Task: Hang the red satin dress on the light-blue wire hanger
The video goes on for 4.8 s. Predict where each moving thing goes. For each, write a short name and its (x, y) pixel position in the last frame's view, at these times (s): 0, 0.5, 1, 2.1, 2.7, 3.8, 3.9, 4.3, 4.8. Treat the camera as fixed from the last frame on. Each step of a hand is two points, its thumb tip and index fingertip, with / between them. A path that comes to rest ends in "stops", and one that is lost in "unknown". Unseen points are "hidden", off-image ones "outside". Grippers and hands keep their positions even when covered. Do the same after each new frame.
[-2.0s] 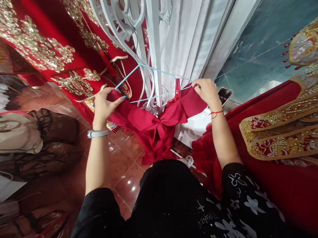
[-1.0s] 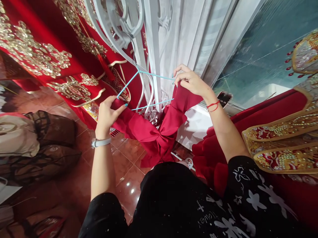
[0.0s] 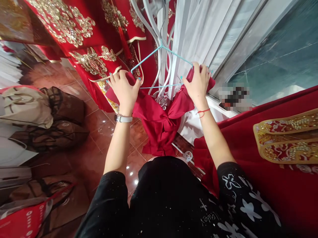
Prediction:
red satin dress: (163, 123) (160, 122) (160, 120) (163, 132) (168, 129) (164, 129) (165, 128) (162, 132) (164, 145)
light-blue wire hanger: (160, 69) (160, 70) (160, 72) (179, 68) (184, 65) (156, 74) stops
left hand: (137, 82)/(129, 72) (129, 84)/(125, 69) (119, 77)/(120, 74) (147, 98)/(152, 95) (146, 93)/(144, 93) (121, 109)/(111, 102) (121, 108)/(105, 102) (117, 111)/(105, 104) (159, 128)/(165, 116)
right hand: (187, 77)/(191, 64) (193, 73)/(190, 71) (198, 72)/(194, 74) (194, 114)/(195, 116) (207, 105)/(205, 104) (194, 100)/(195, 95) (191, 99)/(191, 93) (195, 116)/(196, 102) (169, 121)/(172, 104)

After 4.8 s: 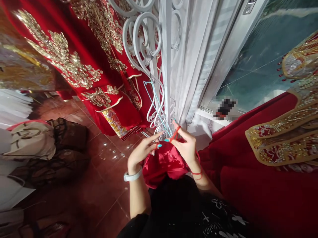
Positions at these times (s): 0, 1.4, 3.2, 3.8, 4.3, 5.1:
red satin dress: (166, 162) (158, 142) (161, 145) (162, 140) (164, 139) (167, 136)
light-blue wire hanger: (158, 107) (157, 98) (156, 102) (158, 99) stops
left hand: (160, 145)/(164, 134) (112, 109)/(103, 96) (124, 115)/(106, 103) (135, 120)/(132, 107) (135, 111)/(132, 108) (135, 111)/(135, 109)
right hand: (168, 138)/(169, 123) (186, 94)/(184, 96) (149, 119)/(146, 120) (163, 118)/(157, 117) (196, 122)/(195, 125) (186, 96)/(187, 93)

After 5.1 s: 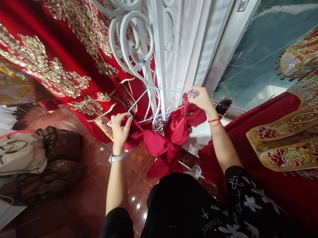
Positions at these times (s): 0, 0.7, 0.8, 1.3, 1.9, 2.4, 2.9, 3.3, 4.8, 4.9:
red satin dress: (166, 142) (162, 138) (164, 136) (163, 144) (169, 141) (169, 139) (165, 143) (163, 144) (159, 146) (159, 145)
left hand: (131, 117)/(130, 115) (126, 135)/(121, 131) (121, 133)/(117, 131) (136, 113)/(132, 112) (138, 111)/(132, 113) (137, 113)/(133, 115) (134, 115)/(131, 115) (134, 116)/(131, 114) (126, 124)/(109, 113) (130, 115)/(117, 104)
right hand: (183, 99)/(185, 95) (129, 122)/(124, 116) (127, 122)/(125, 120) (141, 121)/(134, 120) (200, 94)/(192, 96) (196, 90)/(193, 95) (183, 89)/(184, 95) (177, 100)/(167, 97) (177, 123)/(179, 117) (175, 117)/(177, 110)

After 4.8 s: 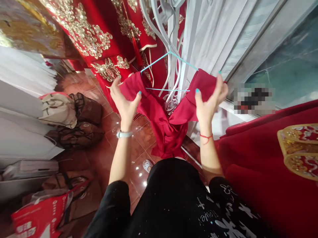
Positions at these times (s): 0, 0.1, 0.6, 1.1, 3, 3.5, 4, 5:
red satin dress: (168, 126) (168, 124) (169, 121) (168, 121) (166, 133) (173, 139) (175, 145) (170, 129)
light-blue wire hanger: (170, 74) (169, 74) (173, 74) (171, 74) (170, 93) stops
left hand: (139, 95)/(126, 80) (145, 87)/(133, 72) (138, 90)/(137, 83) (130, 86)/(129, 82) (130, 111)/(132, 106) (132, 120)/(135, 119) (141, 125)/(141, 122) (125, 124)/(101, 112)
right hand: (192, 106)/(195, 100) (191, 99)/(196, 92) (205, 72)/(205, 66) (201, 70)/(200, 66) (206, 105)/(206, 109) (211, 116)/(211, 120) (213, 134)/(213, 138) (194, 88)/(193, 85)

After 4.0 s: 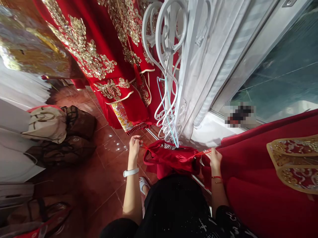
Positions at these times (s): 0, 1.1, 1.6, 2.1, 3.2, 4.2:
red satin dress: (173, 159) (168, 144) (164, 144) (169, 142) (167, 143) hidden
light-blue wire hanger: (168, 109) (168, 109) (166, 93) (167, 93) (168, 94) (170, 95)
left hand: (139, 140)/(139, 137) (124, 140)/(100, 129) (122, 120)/(94, 103) unknown
right hand: (210, 146)/(210, 151) (189, 105)/(188, 102) (194, 97)/(192, 94) (195, 92)/(190, 90) (148, 113)/(146, 114) (148, 112)/(146, 113)

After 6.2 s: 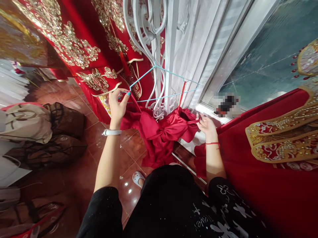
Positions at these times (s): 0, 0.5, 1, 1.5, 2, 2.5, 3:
red satin dress: (161, 135) (160, 135) (163, 130) (163, 129) (159, 129) (155, 127) (156, 129)
right hand: (202, 119)/(202, 116) (194, 121)/(195, 118) (204, 94)/(218, 81) (188, 85)/(190, 68) (148, 100)/(142, 93) (137, 102)/(136, 103) (141, 104)/(136, 104)

